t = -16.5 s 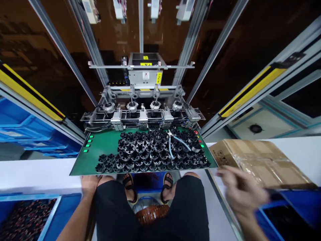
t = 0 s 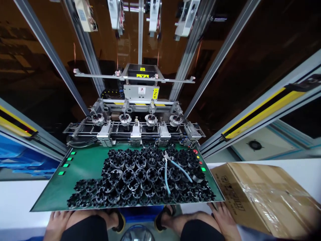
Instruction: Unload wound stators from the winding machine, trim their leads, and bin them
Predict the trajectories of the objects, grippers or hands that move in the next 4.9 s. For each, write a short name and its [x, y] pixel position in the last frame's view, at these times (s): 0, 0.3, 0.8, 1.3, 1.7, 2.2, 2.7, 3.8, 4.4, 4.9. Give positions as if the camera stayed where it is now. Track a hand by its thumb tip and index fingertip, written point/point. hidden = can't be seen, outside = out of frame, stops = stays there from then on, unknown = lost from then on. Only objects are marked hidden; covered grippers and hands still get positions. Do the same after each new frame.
right hand: [219, 214]/[208, 205] [214, 213]/[209, 204] [209, 216]/[208, 208] [211, 214]/[208, 210] [208, 214]/[209, 212] [207, 214]/[210, 214] [210, 214]/[209, 212] [209, 216]/[210, 214] [210, 215]/[210, 213] [213, 214]/[211, 213]

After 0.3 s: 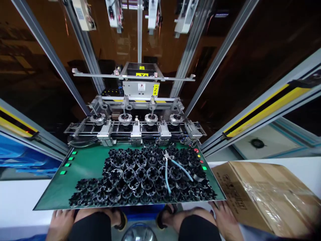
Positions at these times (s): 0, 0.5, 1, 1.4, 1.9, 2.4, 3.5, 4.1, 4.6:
left hand: [69, 215]/[73, 208] [83, 213]/[74, 208] [81, 213]/[74, 209] [81, 210]/[75, 207] [82, 210]/[75, 207] [79, 209]/[73, 211] [81, 208]/[71, 212] [80, 208]/[72, 212] [77, 211]/[71, 213]
right hand: [215, 211]/[209, 202] [210, 214]/[209, 206] [211, 212]/[209, 208] [208, 212]/[209, 209] [208, 212]/[210, 212] [210, 212]/[210, 210] [210, 214]/[211, 212] [210, 213]/[211, 211] [213, 212]/[211, 211]

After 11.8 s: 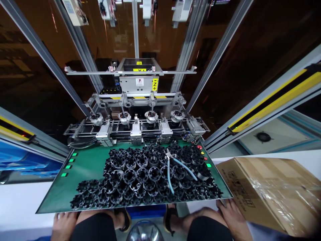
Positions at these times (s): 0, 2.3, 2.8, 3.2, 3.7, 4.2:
left hand: [70, 215]/[77, 211] [70, 215]/[77, 210] [72, 215]/[77, 209] [86, 212]/[77, 209] [87, 214]/[76, 210] [79, 215]/[77, 208]
right hand: [223, 208]/[217, 203] [223, 207]/[216, 201] [225, 211]/[216, 205] [214, 211]/[218, 210] [213, 212]/[216, 208] [221, 207]/[215, 203]

